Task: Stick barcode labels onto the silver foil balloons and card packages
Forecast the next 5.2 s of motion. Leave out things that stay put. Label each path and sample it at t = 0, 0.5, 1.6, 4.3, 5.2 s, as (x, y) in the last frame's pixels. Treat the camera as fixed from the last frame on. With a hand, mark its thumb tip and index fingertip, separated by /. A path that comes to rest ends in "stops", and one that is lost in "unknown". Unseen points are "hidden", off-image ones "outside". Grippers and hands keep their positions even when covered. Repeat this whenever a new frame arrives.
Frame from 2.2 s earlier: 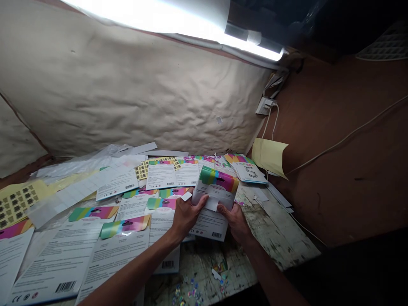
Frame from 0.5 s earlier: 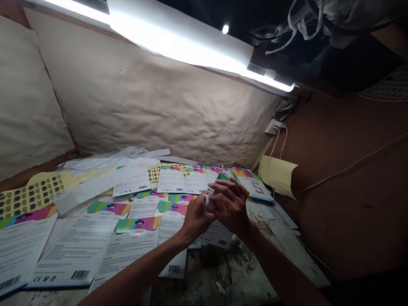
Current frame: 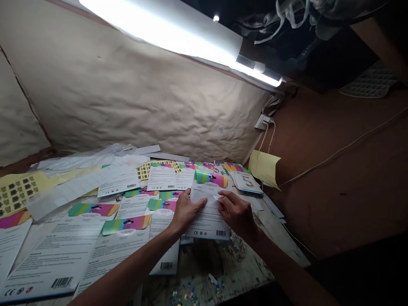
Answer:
banded bundle of card packages: (210, 205) (206, 204) (212, 195) hidden hidden
stack of rainbow-topped card packages: (118, 255) (118, 255) (118, 255) (118, 255) (183, 224)
left hand: (207, 198)/(203, 192) (205, 196)/(200, 193) (209, 193)/(201, 181) unknown
right hand: (224, 202)/(218, 205) (216, 210)/(211, 201) (221, 200)/(217, 193) (181, 208)/(182, 198) (190, 214)/(187, 205)

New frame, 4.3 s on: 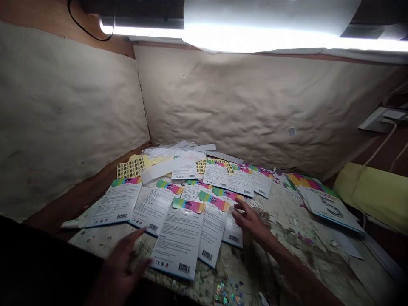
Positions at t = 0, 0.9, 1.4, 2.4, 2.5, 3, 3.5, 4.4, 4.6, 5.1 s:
stack of rainbow-topped card packages: (180, 238) (240, 223) (277, 233) (225, 227) (220, 223) (218, 225) (241, 228) (234, 232) stops
long white paper strip: (224, 157) (224, 157) (224, 157) (224, 157) (224, 157) (224, 157) (224, 157) (225, 155) (223, 155) (277, 178)
right hand: (236, 208)/(236, 199) (246, 217)/(242, 208) (289, 229)/(278, 216) (244, 219)/(238, 209) (242, 216)/(235, 208) (230, 221)/(235, 201) (241, 245)/(255, 214) (240, 160)/(242, 155) (239, 159)/(240, 160) (326, 202)/(327, 211)

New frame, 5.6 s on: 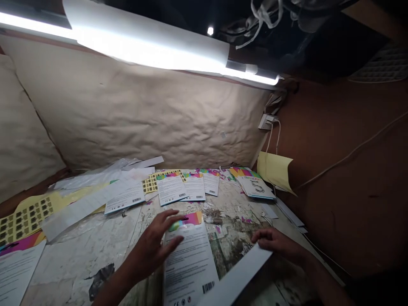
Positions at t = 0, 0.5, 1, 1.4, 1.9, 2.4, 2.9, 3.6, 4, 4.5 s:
long white paper strip: (237, 277) (225, 239) (217, 242) stops
white label sheet: (86, 206) (86, 206) (86, 206) (87, 199) (113, 231) (117, 257) (121, 268) (103, 208) (112, 212) (112, 212)
left hand: (180, 237)/(184, 219) (182, 257)/(192, 241) (177, 237)/(181, 226) (143, 209)/(148, 204) (113, 196)/(101, 184) (126, 201)/(131, 201) (129, 205)/(132, 201) (110, 173)/(120, 177) (163, 209)/(173, 215) (186, 278)/(188, 257)
right hand: (257, 241)/(254, 243) (256, 221)/(254, 224) (198, 186)/(197, 188) (137, 182)/(135, 177) (149, 182)/(139, 182) (147, 193)/(134, 191) (131, 202)/(127, 203) (161, 177)/(156, 177) (173, 217)/(162, 211) (208, 250)/(201, 244)

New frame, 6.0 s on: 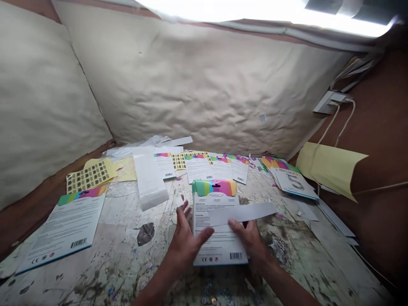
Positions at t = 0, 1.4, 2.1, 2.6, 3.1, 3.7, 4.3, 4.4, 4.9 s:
stack of rainbow-topped card packages: (218, 223) (214, 199) (215, 204) stops
long white paper strip: (242, 213) (217, 199) (216, 210) (218, 209) (218, 208) (217, 206) (213, 204) stops
left hand: (209, 223)/(190, 199) (218, 203)/(202, 188) (216, 212)/(202, 191) (220, 207)/(195, 172) (221, 210)/(198, 174) (220, 212)/(202, 192) stops
right hand: (230, 218)/(225, 210) (234, 203)/(232, 187) (226, 217)/(226, 196) (225, 219)/(225, 198) (230, 220)/(224, 200) (228, 221)/(221, 204) (221, 222)/(219, 208) stops

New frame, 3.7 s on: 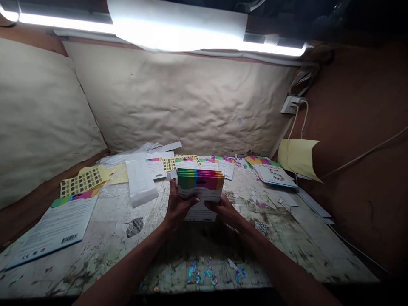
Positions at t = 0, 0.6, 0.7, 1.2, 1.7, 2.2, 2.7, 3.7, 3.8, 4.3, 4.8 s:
stack of rainbow-topped card packages: (200, 195) (198, 197) (200, 197) (199, 197) (209, 193) (207, 195) (205, 196) (203, 191) stops
long white paper strip: (200, 196) (194, 195) (196, 195) (195, 195) (178, 180) (203, 189) (203, 196) (201, 189) stops
left hand: (199, 197)/(184, 182) (200, 196)/(183, 180) (199, 196)/(183, 180) (200, 197)/(185, 179) (183, 181)/(190, 184) (196, 193)/(196, 183) (195, 190)/(179, 174) (196, 197)/(192, 185) (196, 196)/(191, 183) (197, 195)/(191, 187) (197, 194)/(188, 185)
right hand: (206, 204)/(202, 192) (200, 206)/(200, 196) (200, 205)/(200, 197) (200, 206)/(200, 198) (216, 194)/(211, 187) (211, 199)/(207, 191) (210, 200)/(204, 192) (213, 201)/(206, 194) (213, 200)/(206, 192) (209, 199)/(207, 191) (208, 198)/(207, 190)

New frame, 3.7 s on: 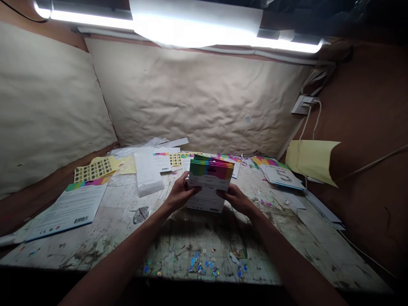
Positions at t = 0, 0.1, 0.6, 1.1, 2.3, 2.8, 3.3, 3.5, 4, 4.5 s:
stack of rainbow-topped card packages: (209, 184) (210, 185) (208, 184) (208, 184) (208, 185) (202, 190) (194, 189) (195, 184) stops
long white paper strip: (207, 183) (208, 184) (207, 183) (207, 183) (205, 183) (201, 181) (197, 179) stops
left hand: (202, 190)/(199, 178) (202, 189)/(197, 176) (203, 188)/(197, 181) (203, 187)/(194, 179) (205, 189)/(193, 173) (202, 188)/(189, 170) (198, 184)/(190, 169) (193, 179)/(187, 173) (195, 180)/(189, 174) (194, 178)/(187, 171)
right hand: (219, 195)/(211, 188) (218, 194)/(212, 186) (215, 193)/(213, 185) (214, 192)/(212, 185) (209, 192)/(210, 183) (180, 163)/(179, 159) (180, 148)/(180, 150) (205, 172)/(207, 173) (204, 179)/(215, 165) (202, 185)/(203, 177)

